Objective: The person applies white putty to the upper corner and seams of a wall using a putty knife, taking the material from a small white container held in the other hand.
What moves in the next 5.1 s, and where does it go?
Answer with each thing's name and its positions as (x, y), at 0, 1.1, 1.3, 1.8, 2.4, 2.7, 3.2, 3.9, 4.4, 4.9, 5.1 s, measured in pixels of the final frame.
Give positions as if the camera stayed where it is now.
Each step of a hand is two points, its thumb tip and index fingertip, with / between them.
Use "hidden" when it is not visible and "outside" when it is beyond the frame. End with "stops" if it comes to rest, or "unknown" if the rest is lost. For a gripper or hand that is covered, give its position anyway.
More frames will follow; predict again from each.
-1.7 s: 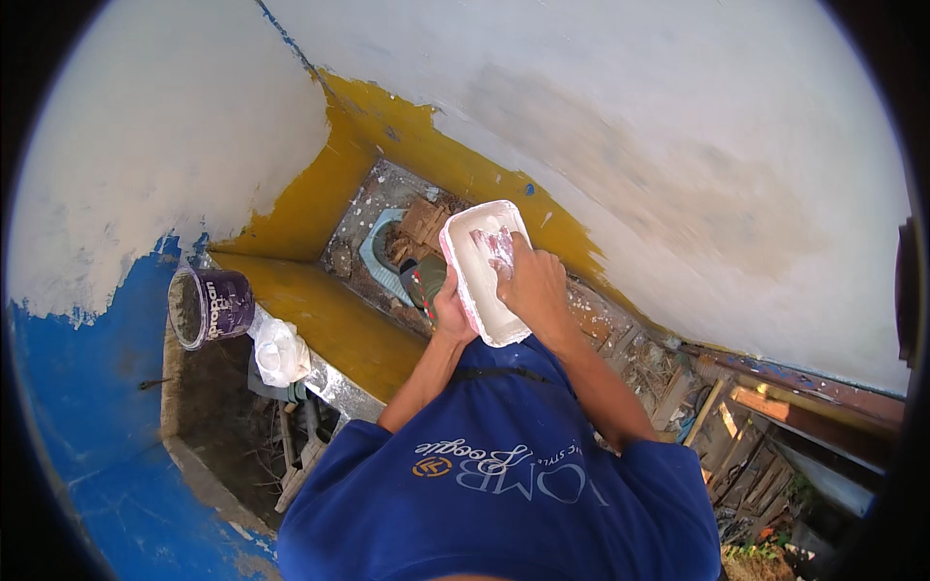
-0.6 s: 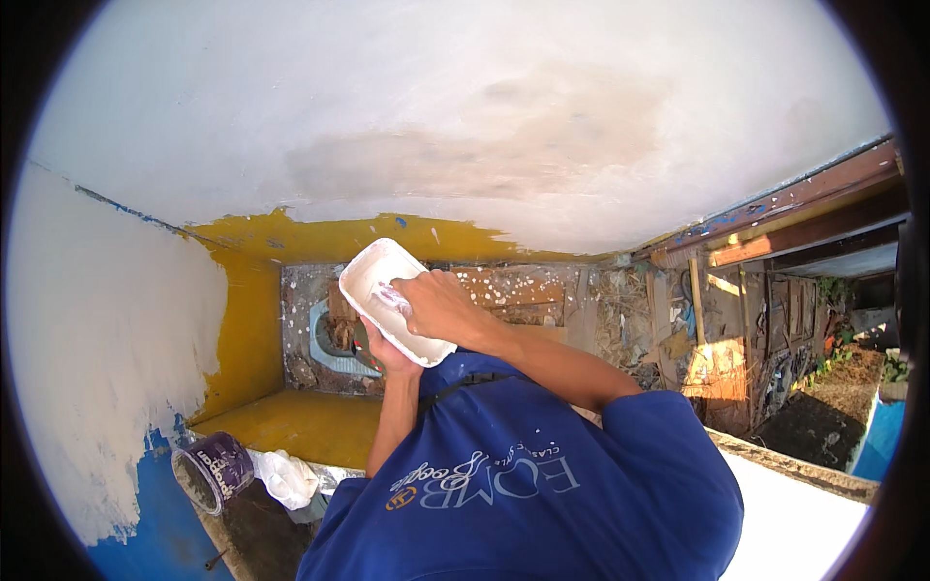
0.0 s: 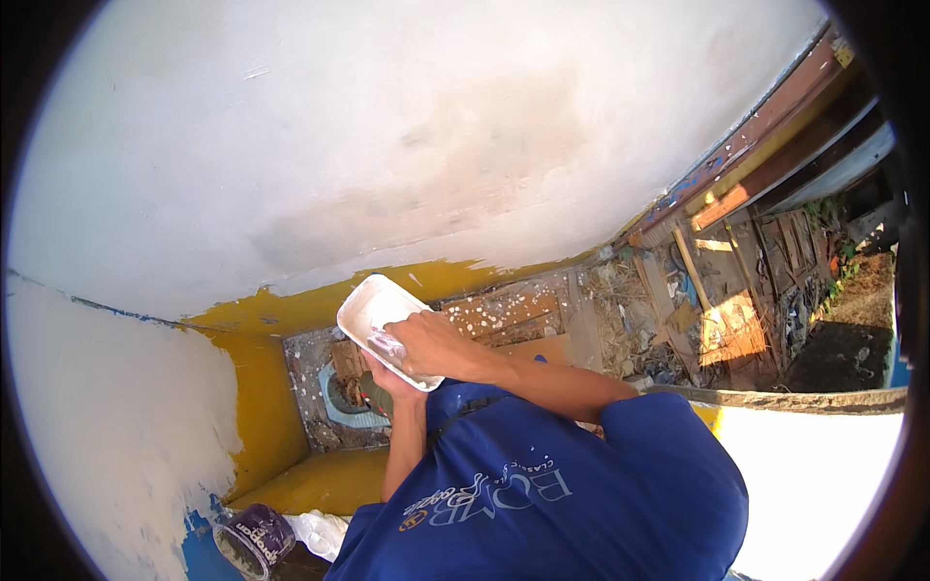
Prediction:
white rectangular putty container: (391, 333) (411, 333) (410, 332) (413, 328) (387, 348) (364, 399) (343, 433) (273, 446) (229, 463) (206, 448) (191, 433)
putty knife with red handle: (385, 343) (410, 334) (409, 325) (410, 313) (374, 347) (353, 401) (324, 439) (251, 454) (214, 466) (191, 444) (171, 432)
left hand: (359, 352)/(374, 318) (378, 346)/(399, 318) (377, 341)/(398, 314) (379, 339)/(394, 310) (360, 369)/(373, 341) (344, 428)/(345, 397) (332, 467)/(324, 437) (269, 475)/(261, 445) (223, 489)/(218, 457) (197, 475)/(193, 442) (182, 462)/(180, 433)
right hand: (408, 349)/(396, 335) (421, 344)/(412, 327) (422, 339)/(412, 321) (414, 333)/(410, 314) (381, 357)/(372, 343) (360, 403)/(353, 391) (332, 444)/(323, 436) (258, 458)/(254, 447) (223, 470)/(216, 461) (195, 452)/(196, 441) (173, 444)/(175, 433)

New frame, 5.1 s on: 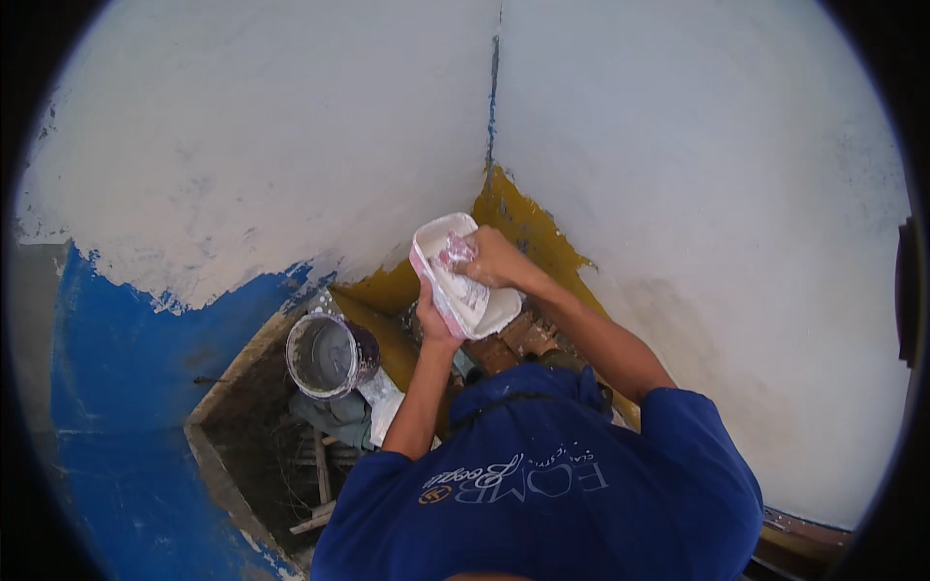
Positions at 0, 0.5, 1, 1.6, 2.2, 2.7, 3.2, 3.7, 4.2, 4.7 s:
white rectangular putty container: (465, 276) (474, 257) (498, 240) (504, 222) (490, 209) (464, 226) (438, 245) (430, 254) (416, 256) (429, 264)
putty knife with red handle: (461, 259) (473, 253) (512, 222) (509, 202) (517, 186) outside hidden hidden outside outside
left hand: (421, 275)/(445, 254) (427, 258)/(457, 235) (452, 247)/(476, 219) (463, 221)/(487, 201) (449, 203)/(478, 190) unknown
right hand: (454, 270)/(458, 261) (479, 255)/(483, 247) (511, 220)/(512, 220) (514, 211)/(520, 204) (523, 174)/(520, 174) outside outside outside outside outside

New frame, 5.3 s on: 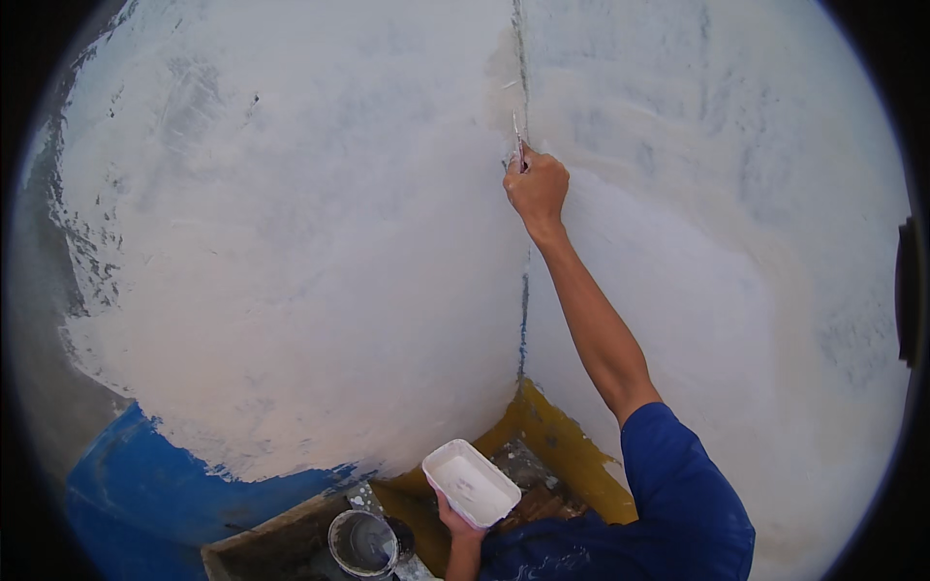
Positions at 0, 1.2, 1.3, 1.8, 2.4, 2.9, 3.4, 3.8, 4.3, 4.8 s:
white rectangular putty container: (471, 484) (457, 488) (461, 486) (458, 493) (454, 495) (451, 497) (452, 497) (448, 497) stops
putty knife with red handle: (519, 148) (499, 193) (526, 160) (496, 186) (491, 198) (493, 218) (519, 215) (519, 214) (525, 166) (502, 188)
right hand: (517, 157)/(517, 151) (497, 212)/(498, 192) (518, 179)/(520, 162) (495, 203)/(501, 180) (500, 215)/(499, 192) (493, 230)/(494, 205) (505, 227)/(509, 207) (507, 227)/(513, 209) (510, 188)/(516, 179) (501, 209)/(504, 187)

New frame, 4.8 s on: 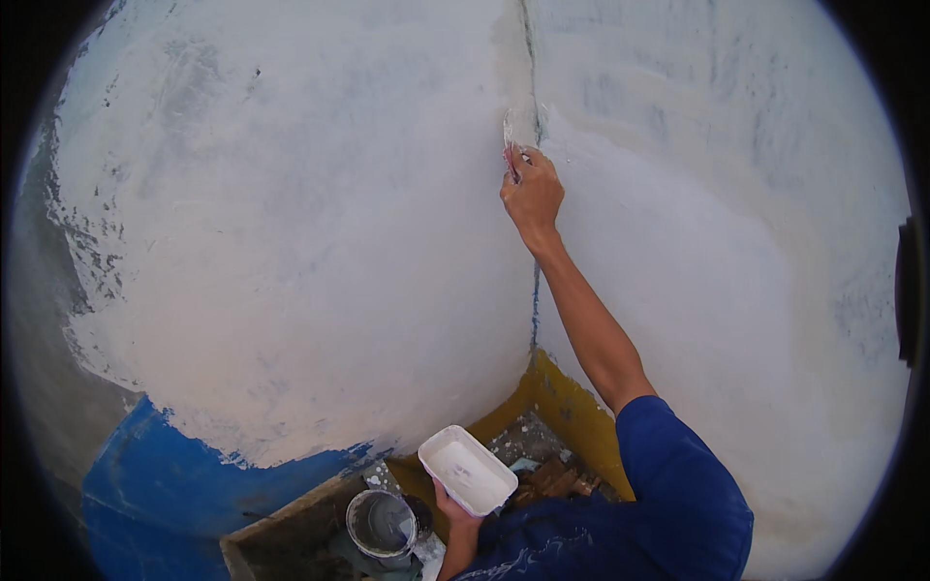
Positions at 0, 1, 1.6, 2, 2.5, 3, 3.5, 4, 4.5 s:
putty knife with red handle: (510, 155) (495, 87) (522, 13) (517, 12) (498, 147) (559, 131) (597, 157) (508, 184) (534, 174)
right hand: (510, 176)/(512, 154) (502, 101)/(501, 90) (515, 39)/(522, 41) (520, 22)/(528, 25) (506, 162)/(505, 147) (560, 146)/(567, 149) (589, 174)/(593, 174) (508, 202)/(510, 184) (531, 190)/(534, 174)

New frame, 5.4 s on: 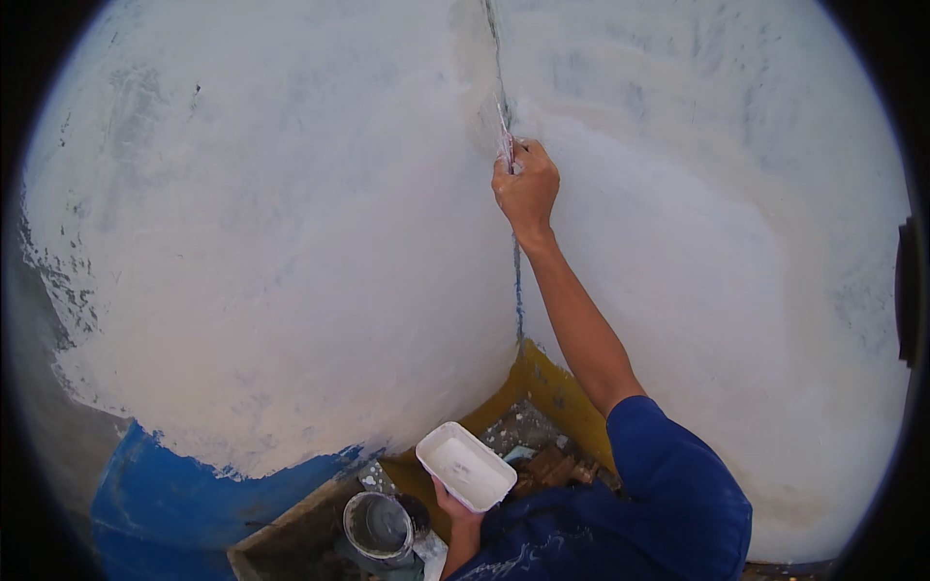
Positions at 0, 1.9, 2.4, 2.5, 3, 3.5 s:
white rectangular putty container: hidden (462, 466) (465, 470) (462, 471) (461, 478) (499, 428)
putty knife with red handle: (504, 142) (491, 196) (503, 174) (474, 207) (482, 274) (499, 411)
right hand: (497, 163)/(496, 141) (494, 213)/(497, 196) (502, 196)/(505, 178) (481, 222)/(479, 204) (490, 288)/(486, 277) (513, 418)/(512, 409)

